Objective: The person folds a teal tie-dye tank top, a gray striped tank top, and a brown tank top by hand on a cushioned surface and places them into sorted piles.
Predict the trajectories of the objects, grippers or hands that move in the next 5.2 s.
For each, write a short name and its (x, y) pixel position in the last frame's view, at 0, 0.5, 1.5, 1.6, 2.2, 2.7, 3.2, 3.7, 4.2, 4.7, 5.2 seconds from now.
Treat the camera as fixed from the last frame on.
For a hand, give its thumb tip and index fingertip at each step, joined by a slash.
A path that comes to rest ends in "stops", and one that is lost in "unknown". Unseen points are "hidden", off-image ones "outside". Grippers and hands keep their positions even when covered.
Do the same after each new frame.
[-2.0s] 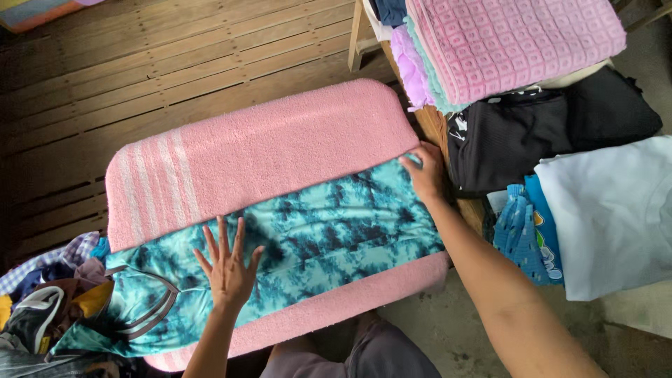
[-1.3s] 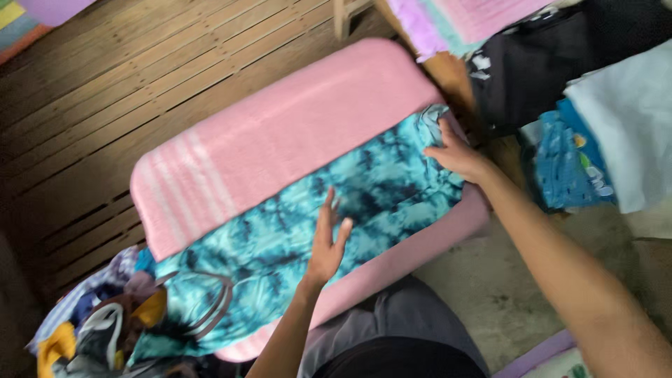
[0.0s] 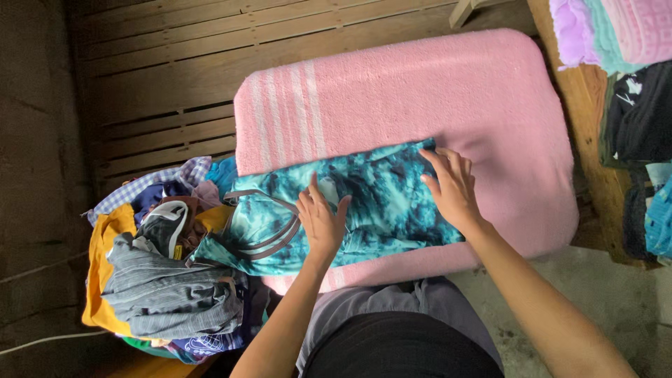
teal tie-dye tank top: (352, 208) (357, 199) (407, 193) (431, 186) (436, 189) (364, 197) (351, 201) (357, 194) (389, 215) (460, 203) outside
left hand: (350, 203)/(319, 175) (352, 184)/(343, 163) (348, 227)/(358, 222) (342, 223)/(352, 215) (326, 192)/(318, 165) (283, 192)/(292, 177) (299, 201)/(296, 165) (347, 204)/(330, 173) (342, 180)/(394, 175) (416, 160)/(459, 173) outside
right hand: (421, 182)/(424, 152) (418, 158)/(427, 140) (519, 187)/(510, 161) (544, 180)/(538, 155) (519, 199)/(517, 148) (370, 235)/(354, 183) (386, 191)/(389, 162) (390, 196)/(402, 179) (371, 287)/(356, 229) (568, 145)/(516, 153) outside

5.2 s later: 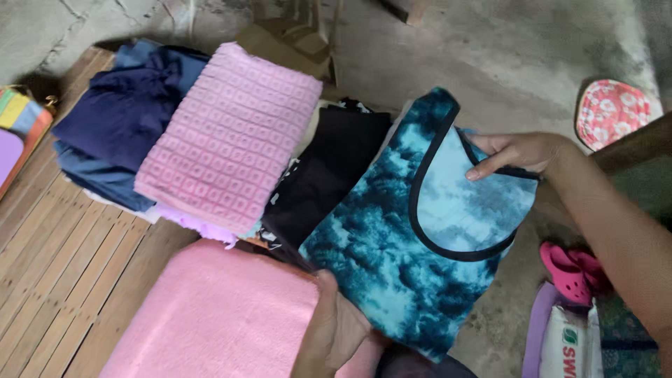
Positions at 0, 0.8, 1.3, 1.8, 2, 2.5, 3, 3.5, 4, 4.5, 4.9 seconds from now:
teal tie-dye tank top: (410, 231) (449, 175) (427, 186) (427, 210) stops
left hand: (326, 273)/(363, 244) (402, 195)/(383, 198) (368, 218)/(368, 218) (291, 344)/(285, 325) outside outside outside outside outside outside outside
right hand: (466, 179)/(438, 160) (460, 118)/(469, 100) (427, 128)/(445, 103) (299, 289)/(305, 237) outside outside outside outside outside outside outside

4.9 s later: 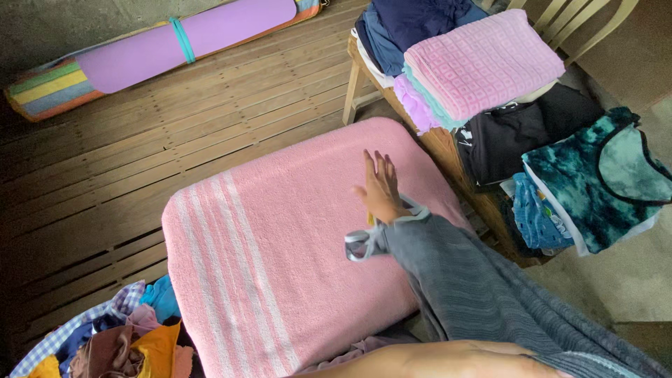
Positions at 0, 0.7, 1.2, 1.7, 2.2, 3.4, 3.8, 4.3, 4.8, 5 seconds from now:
gray striped tank top: (472, 289) (390, 233) (373, 202) (355, 205) (353, 182) (359, 167) (348, 161) (347, 231) (340, 213) (333, 125)
left hand: (521, 300)/(546, 312) (324, 213)/(351, 235) (336, 196)/(336, 188) (187, 208)/(213, 185) (312, 167)/(326, 149) (318, 237)/(295, 224) (152, 216)/(174, 213) (212, 262)/(191, 252) (272, 200)/(262, 202) (190, 98)/(188, 87)
right hand: (334, 205)/(327, 194) (361, 194)/(352, 194) (381, 182)/(372, 184) (479, 145)/(480, 125) (358, 104)/(333, 97) (401, 198)/(405, 175) (426, 150)/(417, 156) (439, 205)/(440, 204) (439, 155)/(432, 161) (453, 76)/(439, 71)

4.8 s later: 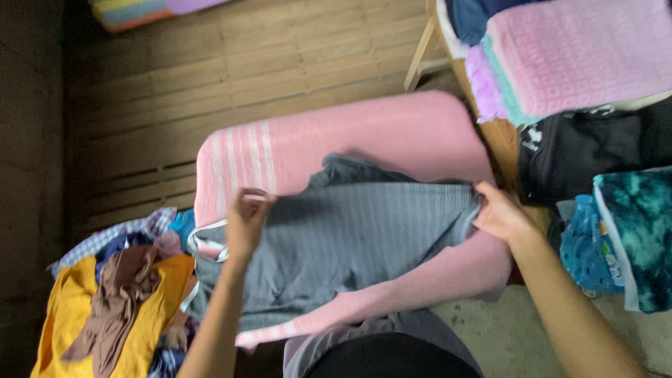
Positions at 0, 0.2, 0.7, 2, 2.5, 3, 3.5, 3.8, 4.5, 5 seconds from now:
gray striped tank top: (336, 236) (328, 158) (333, 108) (365, 220) (345, 202) (343, 179) (341, 177) (351, 196) (363, 218) (377, 230)
left hand: (273, 199)/(264, 198) (180, 89)/(180, 76) (157, 39)/(141, 1) (196, 172)/(194, 160) (255, 134)/(251, 130) (329, 151)/(321, 123) (289, 237)/(282, 217) (302, 312)/(282, 303) (298, 333)/(286, 327) (267, 336)/(265, 330)
right hand: (477, 184)/(469, 187) (517, 102)/(500, 92) (501, 81)/(510, 71) (558, 115)/(562, 105) (423, 104)/(433, 97) (352, 143)/(356, 114) (447, 203)/(451, 180) (459, 260)/(473, 256) (479, 271)/(476, 261) (508, 274)/(518, 269)

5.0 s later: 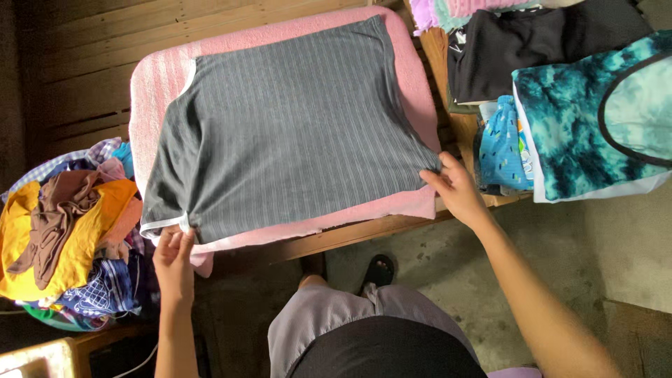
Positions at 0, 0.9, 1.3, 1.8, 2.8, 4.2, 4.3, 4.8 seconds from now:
gray striped tank top: (294, 131) (297, 150) (282, 164) (230, 111) outside (265, 134) stops
left hand: (191, 233)/(191, 229) (237, 278)/(225, 271) (184, 268)/(177, 257) (2, 146)/outside outside (187, 174)/(170, 165) (189, 188)/(190, 199) (229, 190)/(233, 196)
right hand: (423, 174)/(435, 170) (426, 217)/(421, 211) (426, 231)/(414, 212) (447, 63)/(453, 47) outside (378, 164)/(405, 149) (378, 175)/(408, 163) (385, 163)/(392, 166)

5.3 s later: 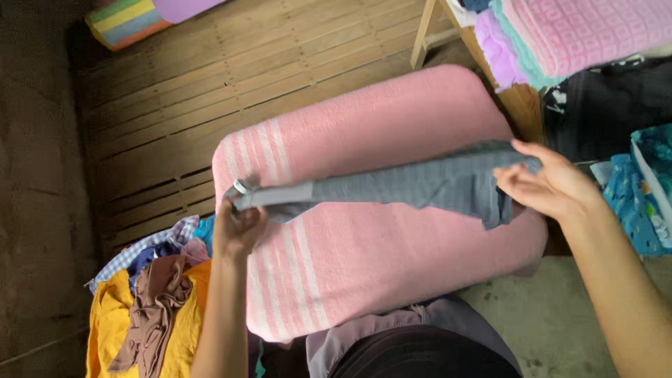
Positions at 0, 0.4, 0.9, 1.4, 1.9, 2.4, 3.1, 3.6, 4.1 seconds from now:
gray striped tank top: (378, 187) (287, 78) (337, 194) (341, 194) (356, 177) (351, 173) (334, 218) (305, 220) (301, 227)
left hand: (230, 193)/(238, 191) (126, 137)/(123, 140) (267, 261)/(260, 269) (258, 188)/(245, 176) (276, 134)/(268, 128) (265, 148)/(266, 142) (318, 235)/(311, 198) (287, 213)/(306, 206) (311, 258)/(296, 217)
right hand: (522, 142)/(502, 168) (472, 49)/(476, 20) (470, 210)/(487, 189) (445, 144)/(450, 126) (440, 89)/(447, 84) (459, 108)/(459, 98) (445, 205)/(472, 187) (337, 223)/(344, 185) (372, 218)/(389, 202)

